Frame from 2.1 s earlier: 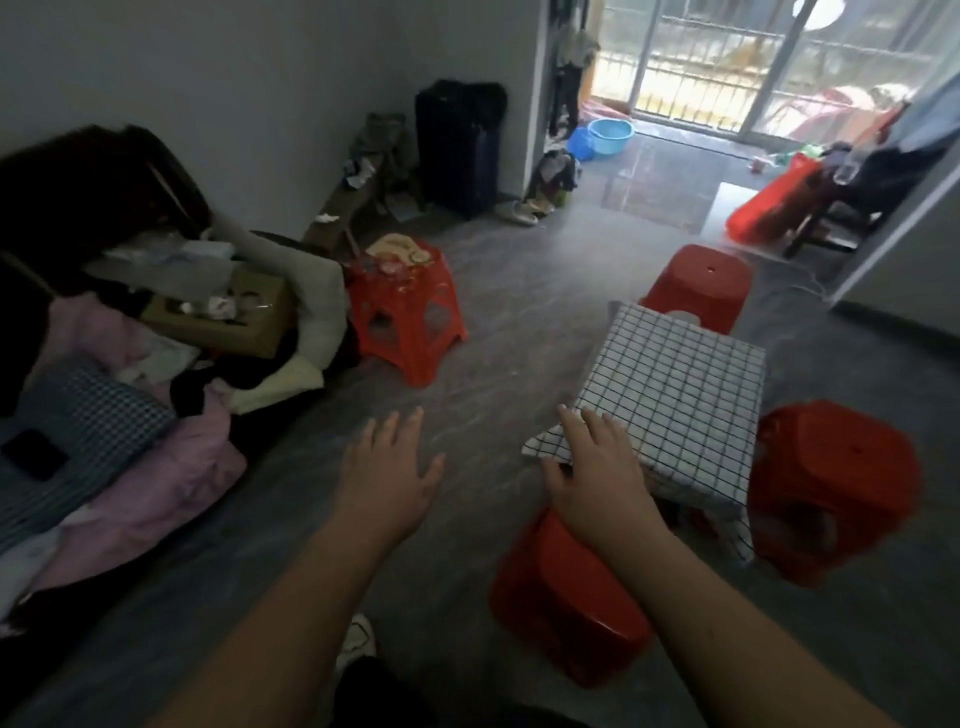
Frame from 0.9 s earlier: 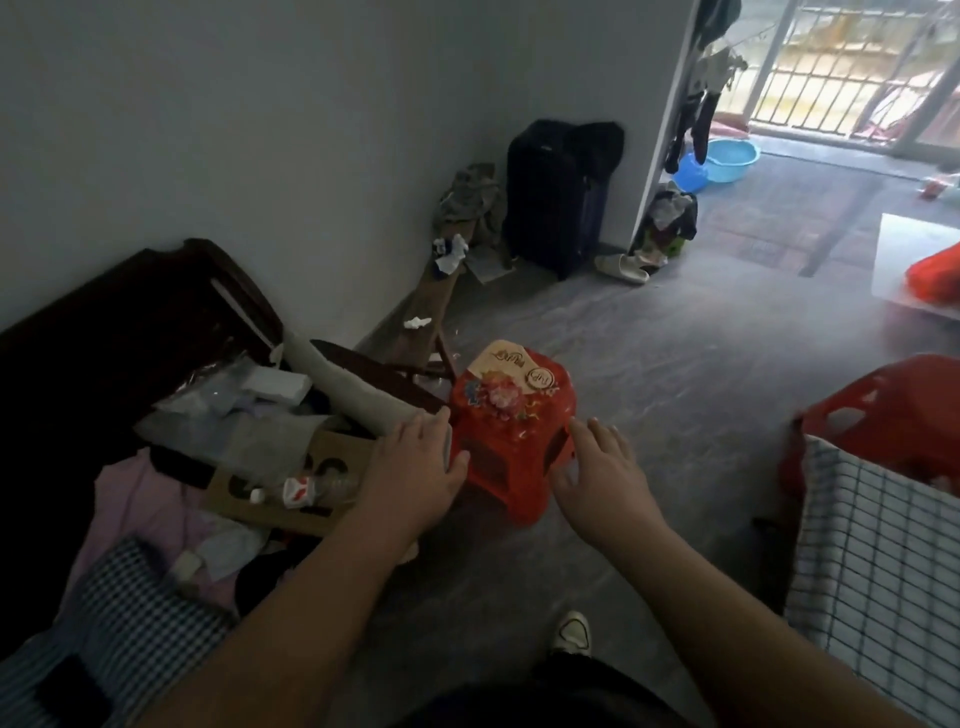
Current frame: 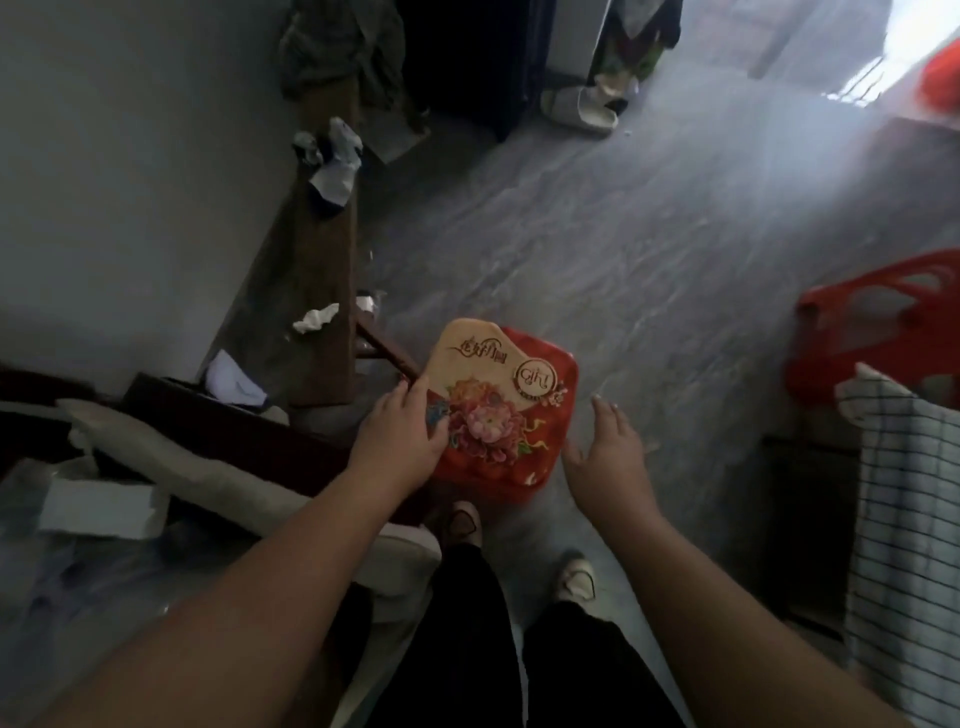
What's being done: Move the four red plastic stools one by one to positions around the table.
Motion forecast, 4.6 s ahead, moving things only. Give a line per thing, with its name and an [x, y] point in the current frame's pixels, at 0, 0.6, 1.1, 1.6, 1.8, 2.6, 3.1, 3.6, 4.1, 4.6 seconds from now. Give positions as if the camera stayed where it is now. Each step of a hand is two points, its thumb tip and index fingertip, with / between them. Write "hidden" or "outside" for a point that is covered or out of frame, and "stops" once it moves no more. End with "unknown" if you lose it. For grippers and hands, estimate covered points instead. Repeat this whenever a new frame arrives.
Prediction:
red stool with floral printed seat: [497, 402] [498, 401] [570, 366] [859, 420] outside outside outside [796, 529] [791, 529] [771, 523]
left hand: [444, 415]/[418, 374] [457, 394]/[422, 354] [520, 365]/[473, 297] [791, 373]/[787, 215] outside outside outside [802, 489]/[849, 468] [793, 491]/[845, 473] [756, 473]/[814, 464]
right hand: [566, 436]/[595, 395] [517, 417]/[574, 395] [609, 382]/[683, 351] [910, 489]/outside outside outside outside [781, 546]/[829, 623] [775, 546]/[828, 623] [737, 538]/[783, 605]

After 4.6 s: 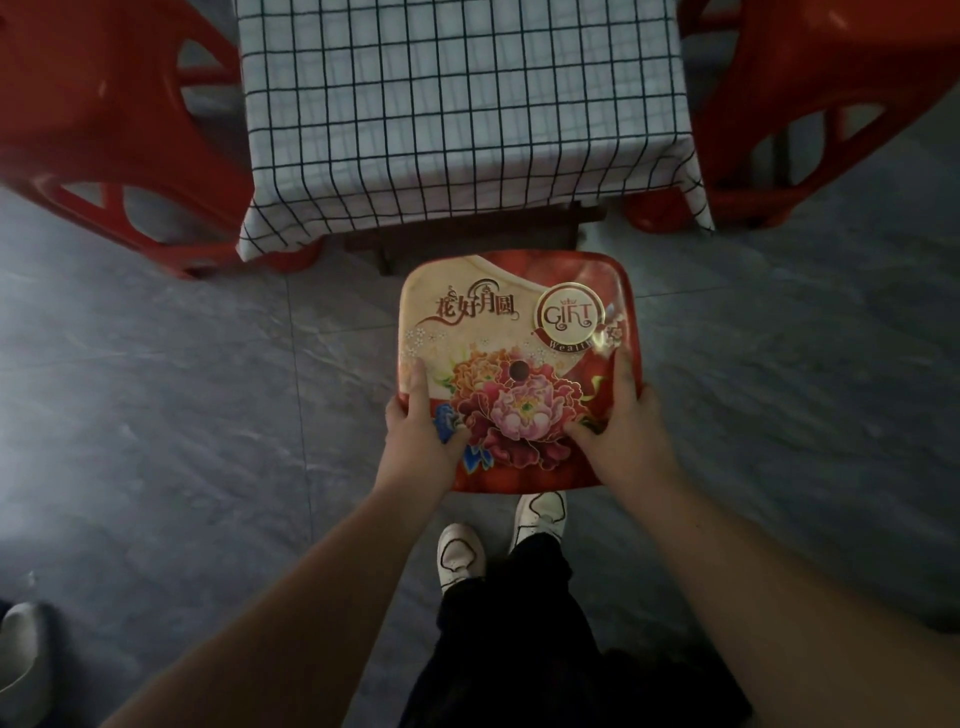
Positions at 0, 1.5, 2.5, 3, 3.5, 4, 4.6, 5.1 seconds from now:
red stool with floral printed seat: [519, 371] [531, 479] [548, 516] stops
left hand: [462, 425]/[413, 354] [465, 595]/[418, 521] unknown
right hand: [563, 422]/[627, 344] [606, 575]/[632, 503] unknown

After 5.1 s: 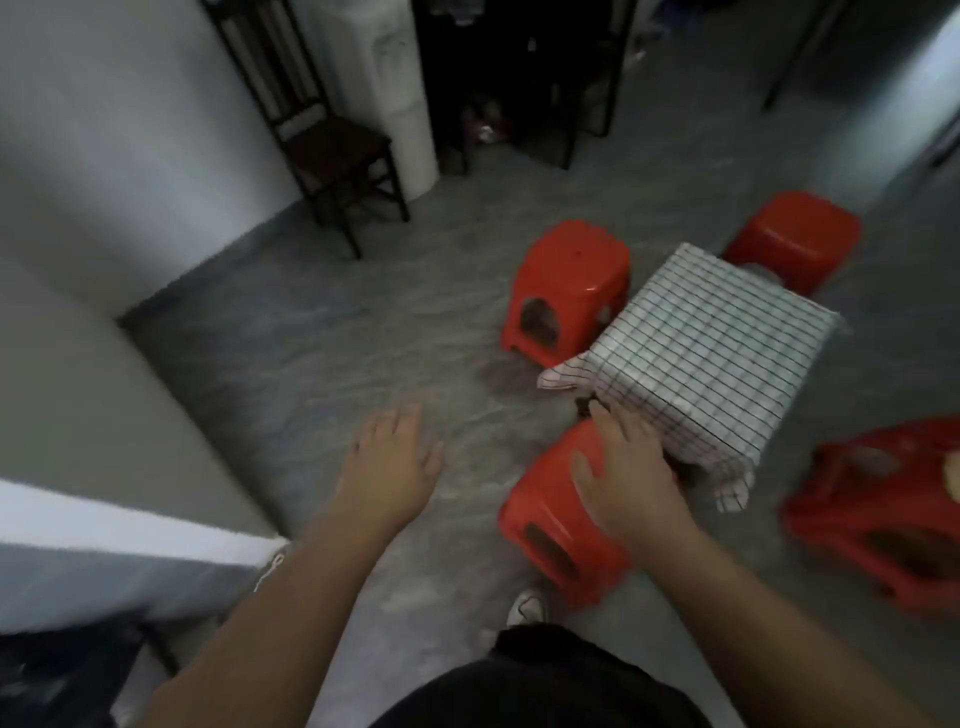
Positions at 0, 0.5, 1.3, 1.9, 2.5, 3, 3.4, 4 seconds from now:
plain red plastic stool: [570, 503] [570, 503] [594, 501] [584, 508] [558, 552] [555, 553] [572, 536] [572, 536]
left hand: [438, 442]/[411, 400] [573, 393]/[568, 353] [567, 470]/[567, 436] [554, 497]/[555, 449] [514, 545]/[519, 491] [507, 544]/[513, 499] [494, 523]/[494, 483] [408, 488]/[408, 429]
right hand: [576, 455]/[599, 404] [684, 456]/[721, 434] [628, 521]/[655, 519] [605, 535]/[655, 531] [567, 594]/[618, 591] [566, 597]/[608, 594] [579, 582]/[618, 570] [546, 601]/[607, 557]

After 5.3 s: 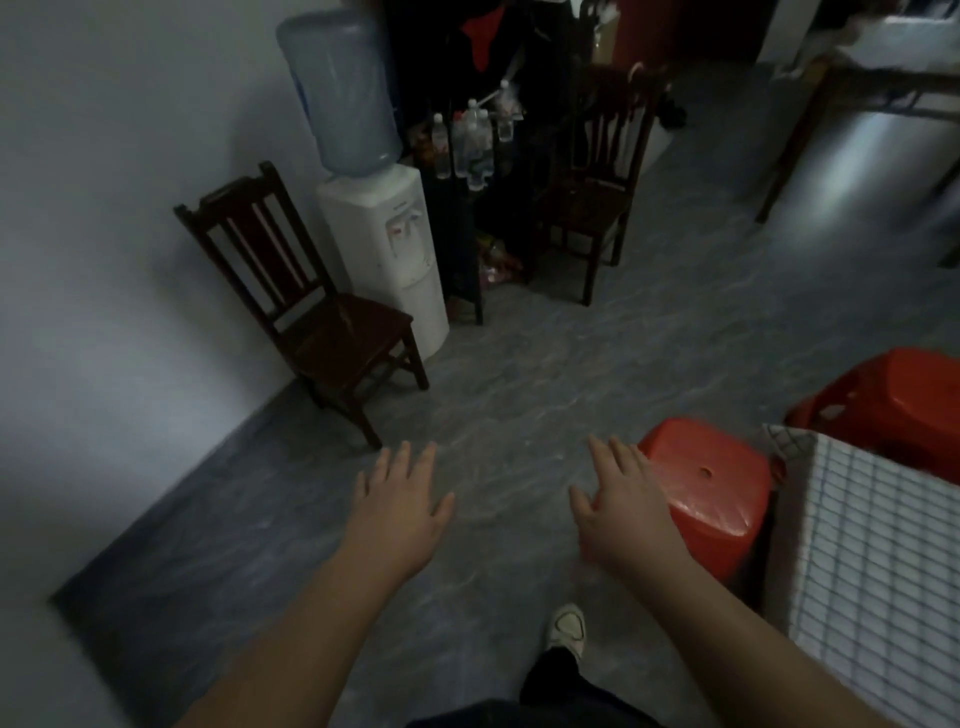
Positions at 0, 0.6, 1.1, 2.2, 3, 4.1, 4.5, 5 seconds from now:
plain red plastic stool: [705, 477] [705, 477] [705, 477] [705, 477] [684, 507] [596, 505] [617, 520] [617, 520]
left hand: [452, 485]/[428, 434] [507, 285]/[492, 263] [599, 227]/[613, 208] [739, 368]/[772, 375] [678, 440]/[723, 438] [603, 399]/[641, 402] [636, 351]/[661, 352] [631, 253]/[667, 251]
right hand: [572, 483]/[596, 432] [595, 292]/[616, 268] [646, 260]/[685, 254] [713, 418]/[743, 453] [666, 479]/[689, 521] [585, 441]/[599, 474] [615, 402]/[623, 430] [612, 282]/[645, 299]

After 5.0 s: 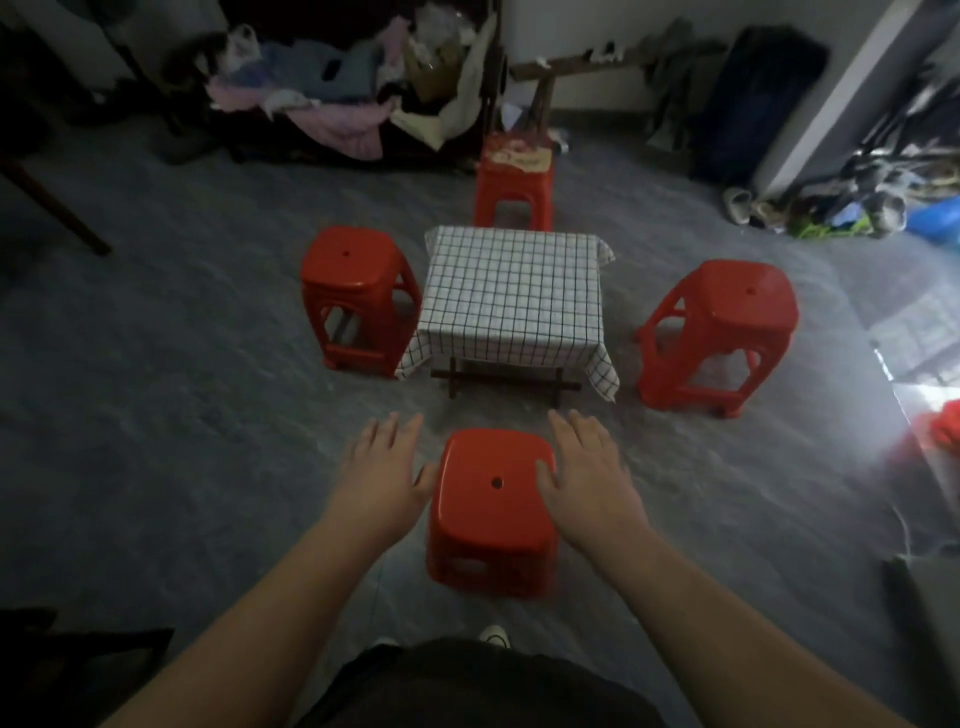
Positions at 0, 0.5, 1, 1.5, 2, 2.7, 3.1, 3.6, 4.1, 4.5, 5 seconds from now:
left hand: [433, 455]/[413, 406] [294, 392]/[261, 345] [47, 344]/[13, 309] outside [36, 163]/[14, 146] [77, 75]/[79, 59] [175, 59]/[190, 44] [263, 87]/[289, 77] [312, 156]/[340, 157] [343, 231]/[369, 225] [329, 242]/[361, 229]
right hand: [540, 457]/[556, 406] [404, 376]/[420, 320] [135, 319]/[157, 274] [89, 241]/[108, 205] [115, 152]/[129, 129] [122, 80]/[155, 74] [195, 77]/[224, 68] [254, 113]/[281, 119] [279, 179]/[295, 196] [320, 257]/[335, 275] [318, 268]/[333, 285]

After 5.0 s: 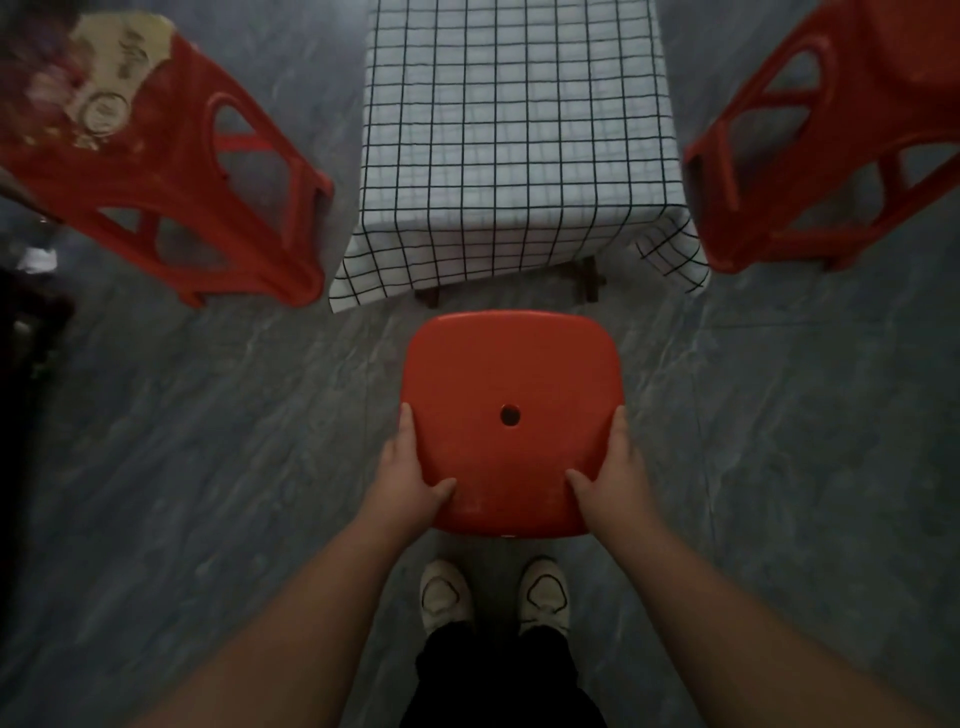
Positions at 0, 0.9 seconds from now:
plain red plastic stool: [510, 417] [519, 537]
left hand: [455, 481]/[399, 402] [460, 621]/[402, 533]
right hand: [569, 470]/[626, 405] [586, 609]/[644, 537]

